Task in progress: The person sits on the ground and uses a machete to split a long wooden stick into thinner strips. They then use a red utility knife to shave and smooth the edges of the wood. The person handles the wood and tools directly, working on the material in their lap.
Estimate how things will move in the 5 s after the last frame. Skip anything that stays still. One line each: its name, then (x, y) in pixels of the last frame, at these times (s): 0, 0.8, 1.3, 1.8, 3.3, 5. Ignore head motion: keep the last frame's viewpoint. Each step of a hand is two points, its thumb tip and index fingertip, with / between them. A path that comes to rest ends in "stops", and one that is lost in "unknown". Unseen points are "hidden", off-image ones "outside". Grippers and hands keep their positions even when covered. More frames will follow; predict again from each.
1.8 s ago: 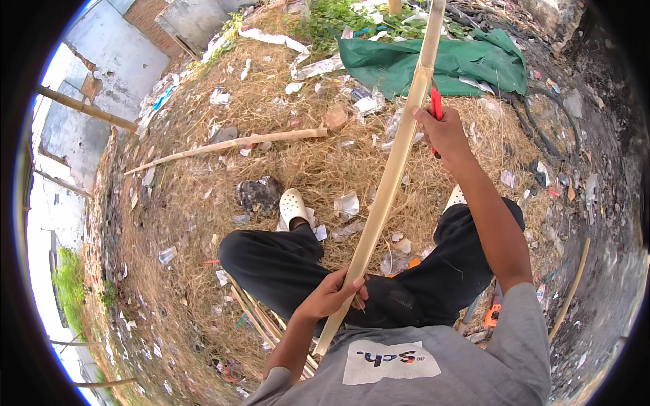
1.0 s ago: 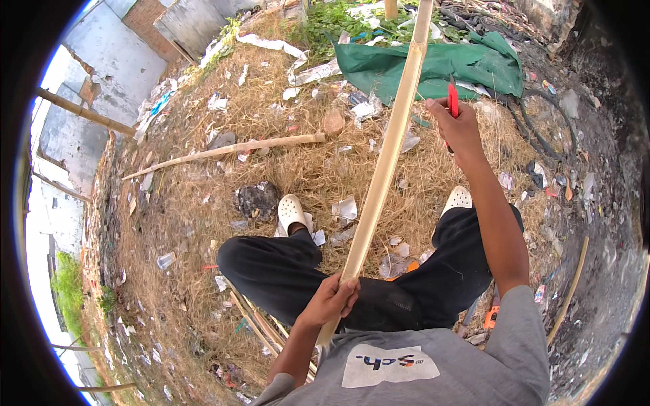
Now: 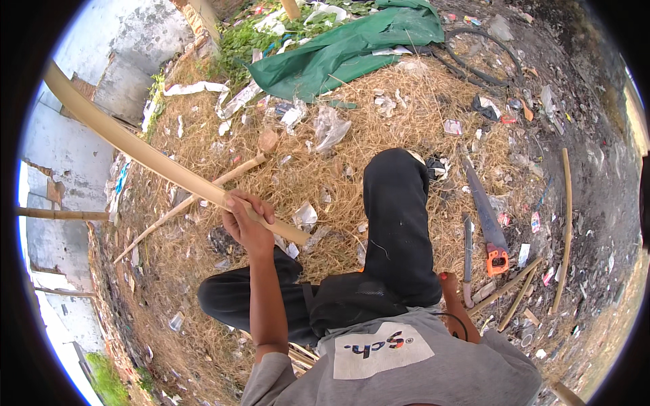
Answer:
wide bamboo slat: (168, 167) (206, 176) (190, 151) (231, 89) (257, 81) (164, 95)
machete: (468, 259) (468, 259) (465, 256) (495, 196) outside outside
left hand: (226, 199)/(244, 198) (235, 176)/(252, 169) (209, 154)/(230, 151) (252, 112)/(272, 124) (269, 113)/(287, 127) unknown
right hand: (439, 270)/(440, 276) (458, 295)/(473, 289) (462, 284)/(465, 286) (489, 258)/(492, 258) (289, 175)/(309, 145) (391, 116)/(388, 59)

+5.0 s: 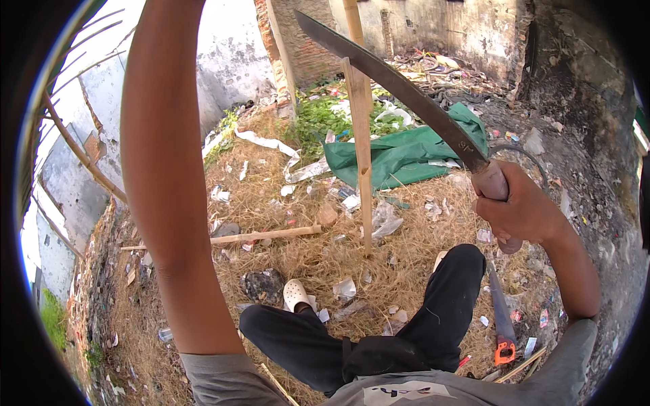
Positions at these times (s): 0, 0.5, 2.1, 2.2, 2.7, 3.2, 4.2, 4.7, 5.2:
wide bamboo slat: (363, 152) (374, 158) (370, 179) (367, 172) (369, 158) (365, 163) (388, 156) (388, 167) (384, 162)
machete: (432, 114) (454, 113) (478, 105) (484, 97) (463, 73) (446, 82) (467, 84) (463, 102) (485, 106)
left hand: outside (353, 28)/(349, 37) (310, 85)/(301, 78) (310, 84)/(300, 76) (317, 69)/(315, 62) (316, 76)/(311, 69) (350, 62)/(339, 56) (360, 88)/(345, 79) (347, 93)/(340, 87)
right hand: (484, 208)/(482, 183) (502, 176)/(509, 158) (529, 138)/(532, 133) (529, 127)/(533, 126) (507, 89)/(508, 82) (511, 121)/(509, 106) (531, 147)/(534, 128) (524, 141)/(529, 121) (520, 142)/(515, 125)

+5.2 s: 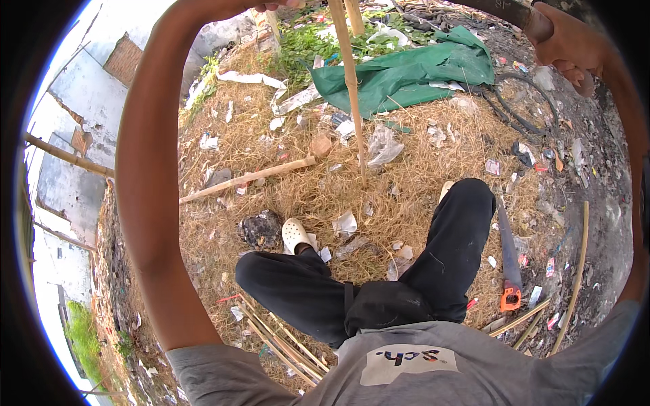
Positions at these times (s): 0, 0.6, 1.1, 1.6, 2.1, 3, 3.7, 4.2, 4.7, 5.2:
wide bamboo slat: (351, 79) (309, 57) (313, 71) (348, 89) (371, 91) (409, 85) (306, 92) (303, 89) (310, 85) (340, 71)
machete: (493, 6) (364, 10) (373, 54) (469, 76) (462, 131) (383, 79) (215, 70) (214, 56) (220, 57) (258, 32)
long bamboo stick: (519, 320) (519, 320) (519, 320) (519, 320) (519, 320) (519, 320) (519, 320) (514, 324) (535, 318) (566, 236)
left hand: outside (335, 57)/(317, 62) (325, 80)/(337, 89) (357, 98)/(364, 106) (378, 104)/(381, 113) (317, 200)/(331, 152) (203, 143)/(196, 175) (197, 139)/(189, 181) (201, 131)/(190, 167) (219, 89)/(200, 124)
right hand: (539, 62)/(530, 41) (402, 73)/(429, 59) (428, 143)/(438, 133) (525, 178)/(531, 150) (483, 267)/(489, 248) (342, 135)/(338, 149) (484, 334)/(486, 339) (446, 347)/(450, 356) (467, 338)/(472, 348) (517, 278)/(524, 274)

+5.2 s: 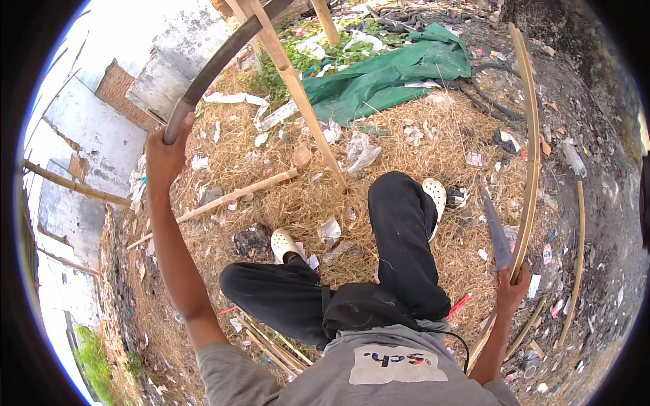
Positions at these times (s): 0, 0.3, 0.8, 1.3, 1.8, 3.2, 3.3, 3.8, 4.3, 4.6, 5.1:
wide bamboo slat: (295, 86) (295, 85) (280, 92) (280, 92) (272, 96) (268, 90) (270, 89) (270, 98) (267, 101) stops
machete: (218, 63) (225, 61) (211, 73) (215, 82) (210, 88) (214, 91) (216, 91) (213, 104) stops
long bamboo stick: (527, 213) (526, 141) (559, 105) (501, 98) (494, 97) (518, 84) (495, 89) (439, 83) (474, 72) (556, 56) (484, 79)
left hand: (190, 117)/(180, 148) (204, 110)/(193, 140) (195, 121)/(186, 152) (196, 130)/(185, 156) (193, 133)/(181, 157) (194, 136)/(182, 161) (195, 137)/(182, 165) (195, 150)/(180, 176) (193, 150)/(180, 176) (194, 147)/(180, 173) (195, 143)/(182, 167)
right hand: (506, 268)/(514, 263) (508, 193)/(518, 174) (542, 153)/(553, 134) (550, 168)/(553, 147) (554, 167)/(555, 141) (524, 171)/(535, 137) (511, 176)/(525, 147) (483, 161)/(498, 144) (515, 151)/(525, 138) (543, 122)/(545, 116) (542, 137)/(545, 115)

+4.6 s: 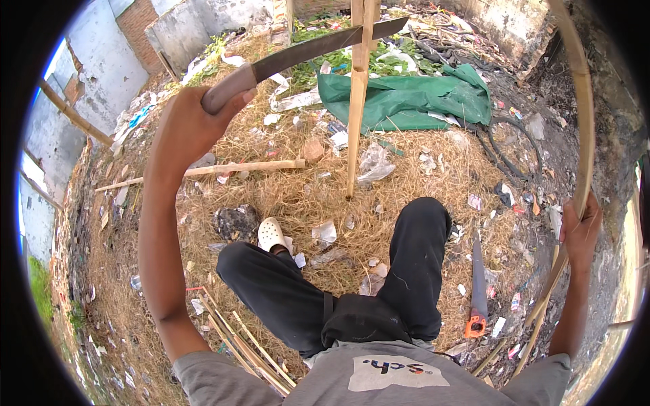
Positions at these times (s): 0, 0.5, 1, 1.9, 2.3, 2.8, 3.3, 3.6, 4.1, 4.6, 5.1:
machete: (297, 54) (300, 55) (299, 58) (306, 64) (302, 64) (298, 66) (299, 64) (292, 65) (297, 60) stops
long bamboo stick: (586, 147) (523, 143) (568, 124) (621, 173) (614, 176) (612, 166) (546, 149) (617, 165) (541, 156) (539, 144) (555, 149)
left hand: (251, 98)/(212, 124) (258, 94)/(220, 117) (254, 100)/(217, 124) (266, 107)/(233, 128) (262, 107)/(229, 127) (257, 109)/(226, 130) (261, 105)/(228, 125) (257, 105)/(224, 126) (258, 100)/(226, 122) (256, 101)/(225, 122) (257, 100)/(221, 126)
right hand: (568, 198)/(569, 194) (563, 208)/(570, 193) (577, 192)/(581, 189) (596, 196)/(599, 182) (592, 199)/(595, 186) (589, 187)/(589, 180) (561, 207)/(568, 191) (591, 190)/(592, 181) (559, 212)/(561, 204) (558, 208)/(564, 197) (557, 219)/(563, 207)

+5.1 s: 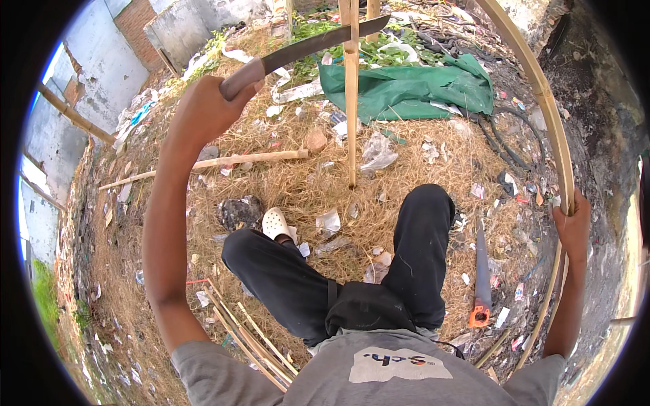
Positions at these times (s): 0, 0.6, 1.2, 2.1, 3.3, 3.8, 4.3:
wide bamboo slat: (351, 78) (364, 75) (367, 77) (363, 80) (363, 80) (361, 82) (357, 84)
machete: (298, 50) (309, 58) (303, 70) (296, 78) (306, 69) (306, 72) (301, 75)
long bamboo stick: (557, 137) (481, 125) (462, 108) (440, 125) (552, 124) (575, 114) (599, 144)
left hand: (259, 89)/(225, 115) (258, 100)/(225, 120) (259, 114)/(228, 129) (252, 122)/(224, 138) (261, 113)/(230, 133) (260, 116)/(229, 135) (259, 119)/(231, 135)
right hand: (560, 207)/(565, 195) (488, 174)/(499, 154) (480, 182)/(488, 157) (469, 195)/(445, 204) (541, 167)/(549, 152) (564, 137)/(567, 120) (581, 108)/(582, 94)

